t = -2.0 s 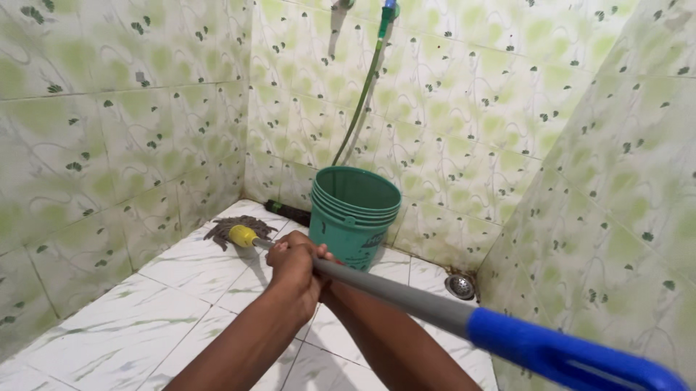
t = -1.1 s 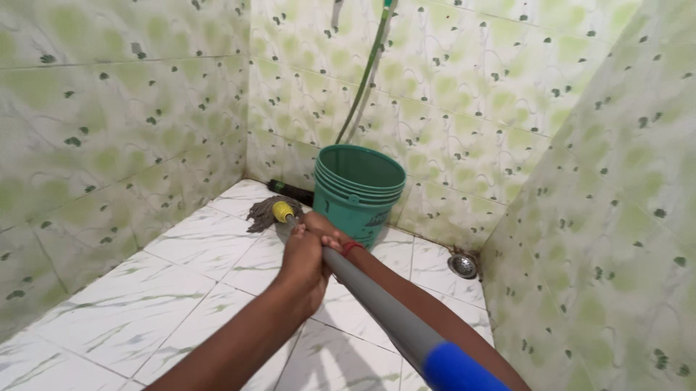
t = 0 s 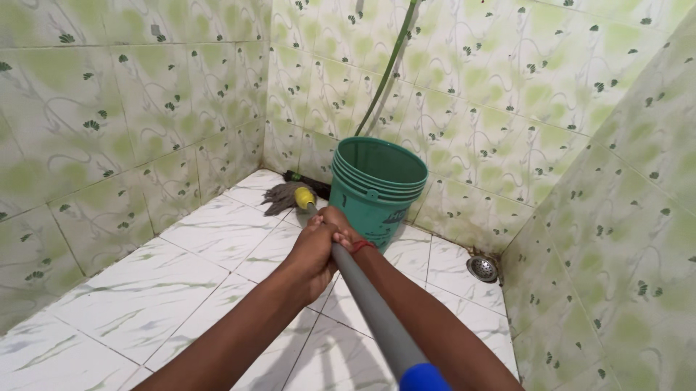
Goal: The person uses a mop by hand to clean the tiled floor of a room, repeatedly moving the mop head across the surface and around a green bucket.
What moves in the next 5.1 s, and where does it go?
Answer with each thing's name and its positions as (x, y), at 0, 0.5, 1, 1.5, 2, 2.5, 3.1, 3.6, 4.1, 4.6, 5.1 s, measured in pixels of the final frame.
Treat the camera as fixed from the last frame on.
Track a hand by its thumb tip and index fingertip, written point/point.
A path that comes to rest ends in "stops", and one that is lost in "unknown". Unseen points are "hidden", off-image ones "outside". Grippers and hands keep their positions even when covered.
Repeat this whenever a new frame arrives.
string mop with grey pole and blue grip: (339, 254) (313, 269) (321, 262) (266, 254) (270, 270) (282, 287) (300, 251) (335, 210) (329, 224) (316, 192) (311, 192)
left hand: (338, 231)/(329, 215) (309, 240)/(298, 220) (310, 237)/(294, 222) (286, 228)/(283, 225) (287, 245)/(287, 241) (286, 252)/(277, 241) (300, 233)/(308, 232) (298, 189)/(313, 205) (299, 204)/(306, 206) (302, 203)/(308, 205) (297, 201)/(302, 204)
right hand: (317, 217)/(316, 221) (293, 222)/(293, 224) (288, 229)/(287, 229) (291, 213)/(282, 219) (288, 220)/(285, 223) (260, 226)/(263, 233) (295, 216)/(281, 227) (336, 187)/(314, 186) (339, 170)/(336, 164) (337, 157)/(331, 148) (326, 162)/(324, 154)

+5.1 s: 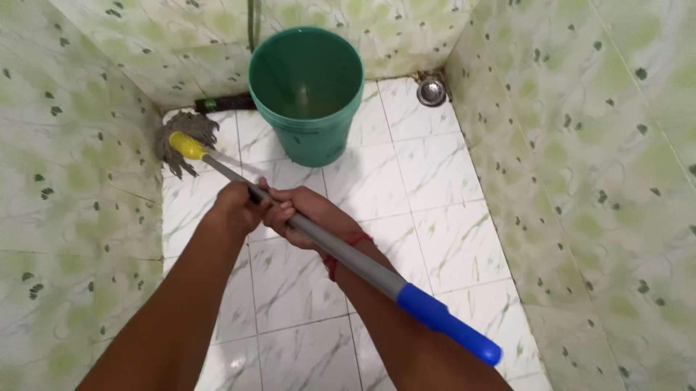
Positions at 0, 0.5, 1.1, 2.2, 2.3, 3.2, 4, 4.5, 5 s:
string mop with grey pole and blue grip: (263, 197) (330, 237) (345, 241) (371, 262) (389, 266) (393, 266) (537, 317) (483, 278) (503, 272)
left hand: (247, 190)/(254, 187) (312, 228)/(320, 223) (321, 228)/(329, 224) (339, 243)/(342, 241) (362, 249)/(366, 247) (369, 253)/(373, 254) (498, 293)/(505, 295) (472, 278)/(481, 284) (482, 266)/(490, 269)
right hand: (271, 192)/(262, 186) (355, 242)/(344, 239) (371, 245)/(361, 238) (408, 284)/(399, 291) (433, 289)/(423, 292) (442, 308)/(450, 315) (636, 385)/outside (533, 341)/(530, 349) (553, 311)/(555, 336)

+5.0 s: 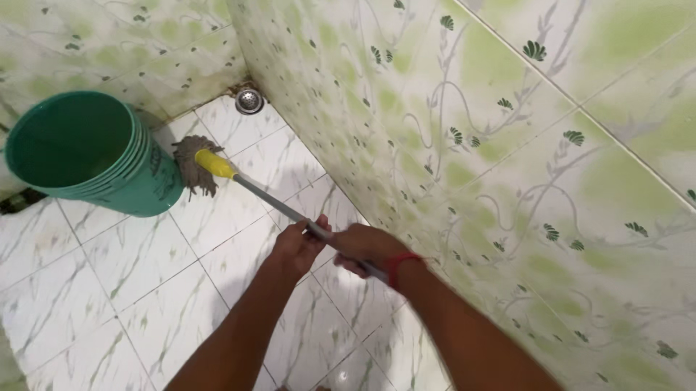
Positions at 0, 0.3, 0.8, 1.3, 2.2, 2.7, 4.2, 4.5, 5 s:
string mop with grey pole and blue grip: (304, 222) (339, 244) (301, 220) (310, 226) (275, 202) (342, 232) (340, 188) (369, 216) (385, 236)
left hand: (301, 224)/(312, 223) (338, 242)/(345, 244) (301, 217)/(305, 218) (304, 219)/(311, 220) (269, 198)/(272, 197) (332, 224)/(335, 223) (337, 186)/(341, 183) (371, 220)/(372, 217) (388, 238)/(396, 241)
right hand: (330, 235)/(344, 252) (378, 261)/(391, 293) (328, 239)/(335, 263) (337, 236)/(340, 260) (287, 212)/(288, 234) (371, 247)/(367, 264) (358, 205)/(366, 224) (399, 242)/(399, 266) (423, 271)/(436, 288)

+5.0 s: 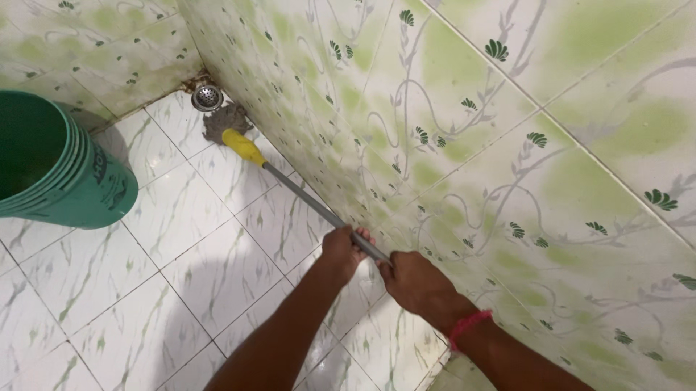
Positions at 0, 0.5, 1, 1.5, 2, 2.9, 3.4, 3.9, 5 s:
string mop with grey pole and blue grip: (343, 227) (274, 212) (288, 218) (329, 211) (250, 194) (327, 215) (213, 203) (279, 206) (287, 208)
left hand: (349, 228)/(358, 230) (269, 200)/(274, 203) (282, 208)/(290, 211) (326, 202)/(330, 203) (250, 187)/(256, 187) (328, 210)/(330, 206) (216, 195)/(223, 196) (277, 198)/(282, 197) (284, 202)/(292, 200)
right hand: (380, 264)/(395, 280) (295, 226)/(313, 234) (311, 231)/(333, 244) (354, 230)/(377, 239) (272, 211)/(292, 218) (358, 235)/(372, 232) (229, 228)/(249, 226) (300, 226)/(320, 227) (323, 232)/(330, 235)

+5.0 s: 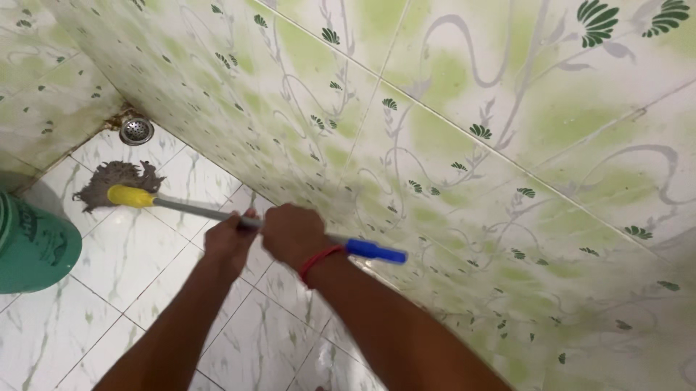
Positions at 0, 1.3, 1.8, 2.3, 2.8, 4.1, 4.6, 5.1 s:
string mop with grey pole and blue grip: (235, 219) (264, 206) (251, 238) (289, 226) (310, 215) (254, 261) (294, 258) (273, 267)
left hand: (235, 215)/(243, 213) (268, 205)/(269, 200) (251, 231)/(252, 227) (281, 219)/(288, 216) (308, 204)/(313, 206) (254, 250)/(265, 247) (297, 247)/(307, 245) (277, 253)/(284, 252)
right hand: (267, 233)/(276, 234) (299, 226)/(303, 230) (276, 251)/(300, 244) (314, 237)/(339, 237) (336, 234)/(355, 241) (280, 282)/(303, 284) (321, 284)/(344, 288) (304, 291)/(323, 286)

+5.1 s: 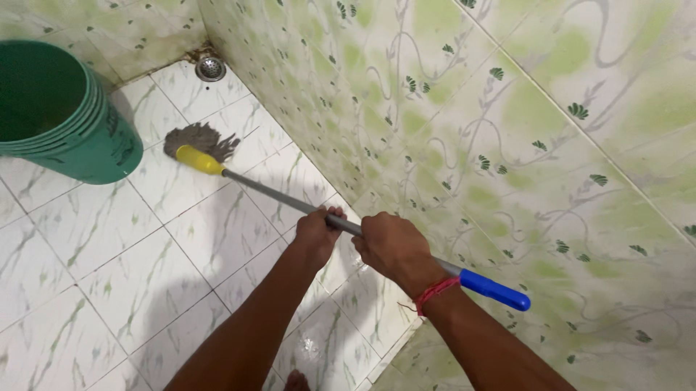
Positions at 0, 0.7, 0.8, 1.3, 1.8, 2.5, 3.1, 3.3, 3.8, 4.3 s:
string mop with grey pole and blue grip: (324, 217) (331, 230) (343, 229) (358, 218) (319, 241) (283, 234) (300, 226) (294, 249) (229, 219) (196, 219)
left hand: (324, 208)/(330, 208) (327, 219)/(336, 221) (339, 217)/(346, 220) (354, 211)/(358, 212) (314, 232)/(318, 229) (274, 231)/(285, 223) (311, 231)/(318, 228) (297, 231)/(310, 224) (248, 210)/(237, 217) (216, 221)/(202, 229)
right hand: (358, 243)/(375, 243) (360, 252)/(379, 257) (371, 253)/(390, 259) (388, 243)/(406, 249) (354, 262)/(365, 250) (310, 255)/(336, 247) (320, 252)/(340, 291) (330, 316)/(329, 329) (232, 256)/(222, 247) (187, 273)/(185, 288)

